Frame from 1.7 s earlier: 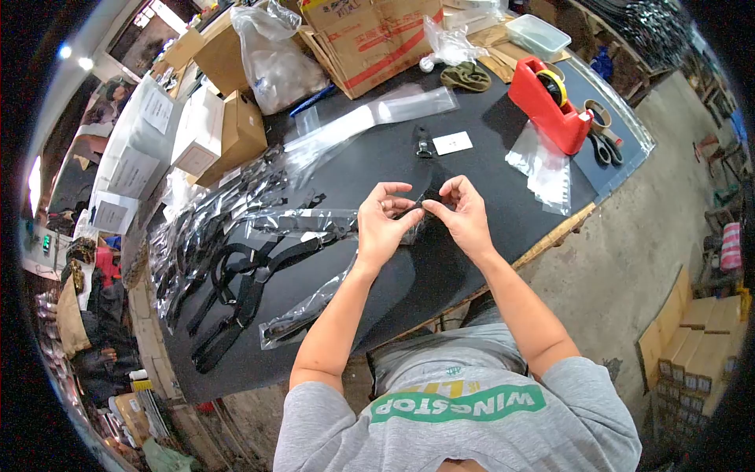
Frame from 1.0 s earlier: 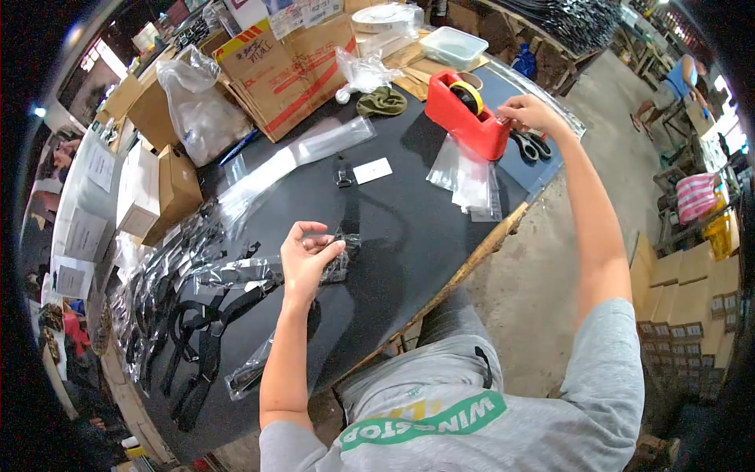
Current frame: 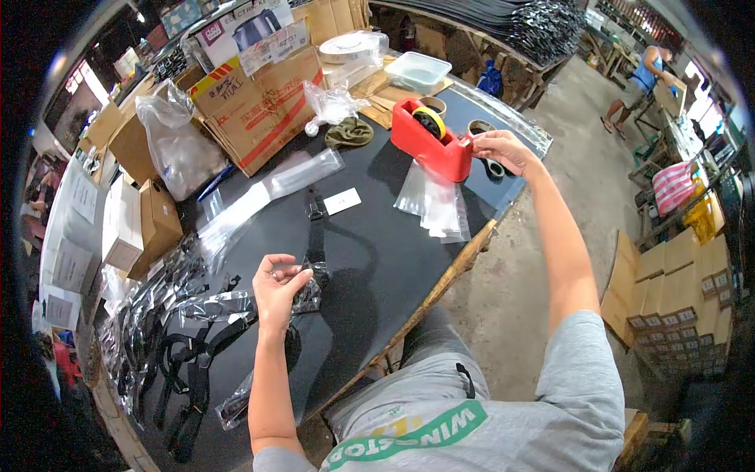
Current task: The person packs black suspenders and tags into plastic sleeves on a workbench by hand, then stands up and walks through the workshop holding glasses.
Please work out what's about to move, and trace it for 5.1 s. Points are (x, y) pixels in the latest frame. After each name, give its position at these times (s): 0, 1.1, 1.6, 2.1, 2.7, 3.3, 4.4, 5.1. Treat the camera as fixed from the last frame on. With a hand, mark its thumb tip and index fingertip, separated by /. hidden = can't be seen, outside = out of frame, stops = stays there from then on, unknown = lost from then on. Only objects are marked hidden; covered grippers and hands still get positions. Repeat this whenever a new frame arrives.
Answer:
piece of clear tape: (467, 142) (436, 193) (315, 274) (301, 273) (305, 275) hidden hidden hidden
right hand: (478, 142)/(474, 144) (443, 194)/(438, 190) (327, 285)/(322, 277) (321, 275)/(310, 266) (325, 278)/(311, 273) (310, 269)/(305, 248) (312, 267)/(315, 252) (314, 264)/(325, 252)

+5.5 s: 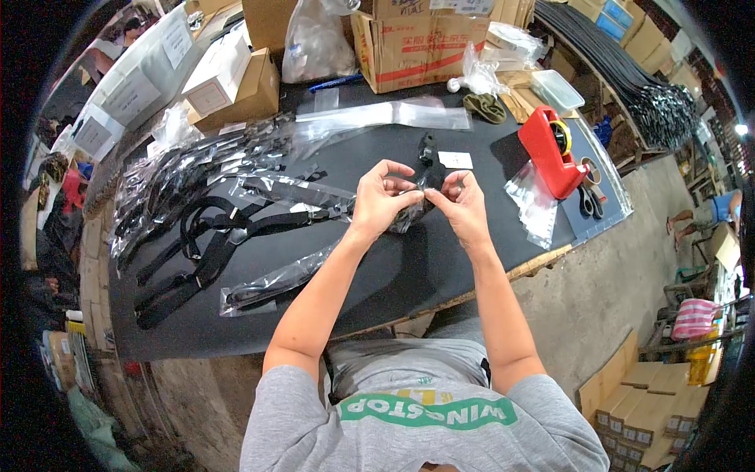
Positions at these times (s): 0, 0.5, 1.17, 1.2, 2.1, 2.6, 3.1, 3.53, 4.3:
black suspenders in clear sleeves: (412, 212) (410, 212) (410, 209) (410, 210) (414, 215) (420, 220) (425, 222) (376, 220) (421, 218)
left hand: (421, 196)/(409, 173) (418, 190)/(407, 166) (416, 187)/(413, 173) (417, 187)/(413, 173) (424, 195)/(420, 182) (430, 200)/(428, 197) (432, 204)/(433, 190) (440, 217)/(441, 204) (359, 227)/(359, 194)
right hand: (427, 191)/(444, 185) (426, 193)/(447, 179) (441, 196)/(449, 180) (439, 198)/(448, 180) (432, 198)/(446, 177) (439, 204)/(451, 182) (441, 202)/(449, 187) (448, 157)/(465, 151) (525, 128)/(520, 122)

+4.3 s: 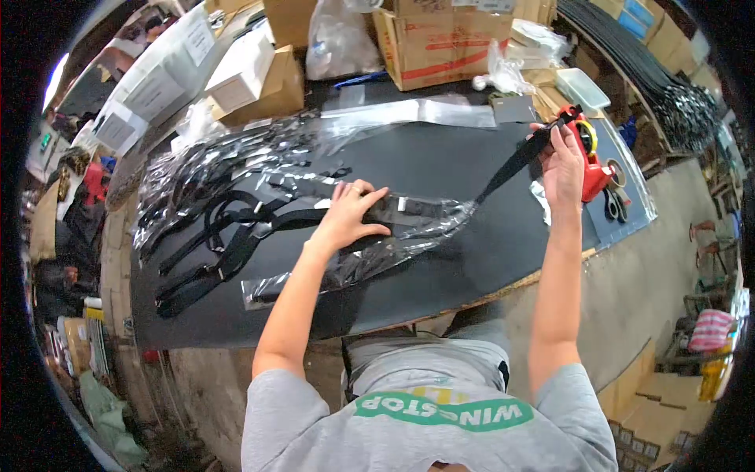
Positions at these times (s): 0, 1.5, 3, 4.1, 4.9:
black suspenders in clear sleeves: (446, 217) (412, 213) (420, 221) (414, 207) (384, 220)
white barcode tag: hidden (498, 155) (511, 167) stops
left hand: (384, 224)/(384, 192) (381, 253)/(378, 226) (401, 252)/(389, 249) (350, 282)/(349, 279) (240, 309)/(238, 314)
right hand: (551, 128)/(545, 121) (522, 151)/(519, 161) (468, 224)/(466, 217) (428, 204)/(425, 203) (419, 202)/(409, 202)

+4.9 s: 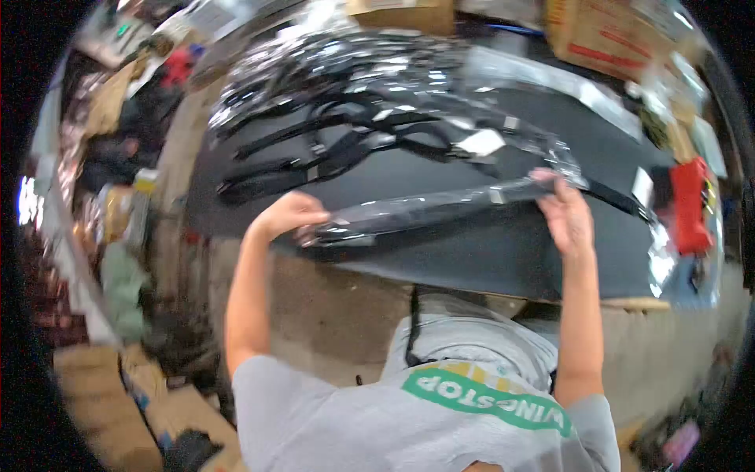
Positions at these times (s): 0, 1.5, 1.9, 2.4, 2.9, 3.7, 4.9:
black suspenders in clear sleeves: (531, 183) (594, 197) stops
left hand: (325, 220)/(319, 224) (693, 219)/(678, 207) (681, 218)/(668, 206) (676, 205)/(667, 214) (676, 205)/(668, 209) (684, 202)/(673, 212) (681, 213)/(673, 216)
right hand: (562, 180)/(551, 174) (669, 261)/(673, 261) (679, 268)/(683, 267) (671, 249)/(674, 244) (666, 251)/(670, 244) (671, 237)/(678, 224) (667, 235)/(671, 216)

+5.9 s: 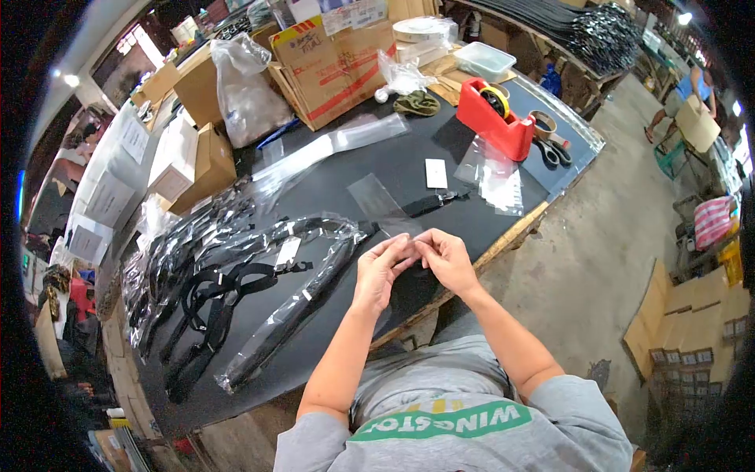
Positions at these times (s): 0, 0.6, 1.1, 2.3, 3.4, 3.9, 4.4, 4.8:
black suspenders in clear sleeves: (348, 238) (348, 238) (319, 231) (298, 247) (325, 251) (344, 244) (345, 245) (337, 245)
small clear plastic bag: (381, 206) (370, 194) (372, 190) (275, 126) (322, 156) (345, 146) (341, 149) (329, 140)
left hand: (401, 241)/(408, 240) (364, 203)/(367, 200) (372, 199)/(377, 198) (270, 131)/(277, 132) (315, 163)/(319, 163) (351, 174)/(351, 178) (344, 153)/(348, 154) (336, 141)/(340, 145)
right hand: (417, 239)/(415, 251) (470, 194)/(462, 199) (439, 189)/(445, 205) (322, 187)/(322, 194) (341, 189)/(358, 168) (360, 180)/(365, 162) (356, 186)/(352, 185) (373, 177)/(366, 171)

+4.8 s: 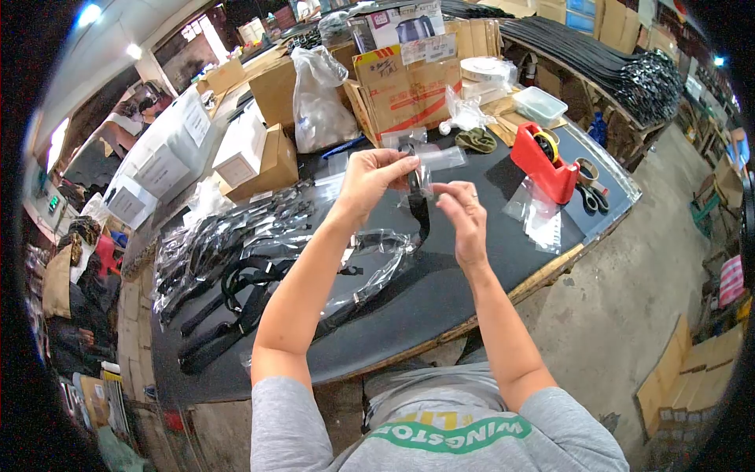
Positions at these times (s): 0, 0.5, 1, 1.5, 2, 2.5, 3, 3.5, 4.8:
white barcode tag: hidden hidden (450, 220) (451, 220) (437, 223) (419, 216) (438, 207) (441, 209) (429, 198)
small clear plastic bag: (408, 159) (417, 155) (411, 145) (413, 146) (415, 147) (418, 150) (428, 147) (415, 143) (430, 150)
left hand: (415, 161)/(416, 165) (422, 156)/(426, 160) (418, 145)/(421, 150) (421, 143)/(424, 148) (421, 143)/(422, 147) (423, 147)/(424, 152) (434, 151)/(433, 152) (420, 143)/(422, 145) (437, 160)/(432, 162)
right hand: (440, 198)/(434, 192) (416, 203)/(401, 221) (451, 200)/(451, 202) (461, 205)/(458, 203) (446, 214)/(445, 202) (429, 219)/(431, 209) (450, 213)/(449, 213) (452, 216)/(452, 216) (438, 211)/(439, 205)

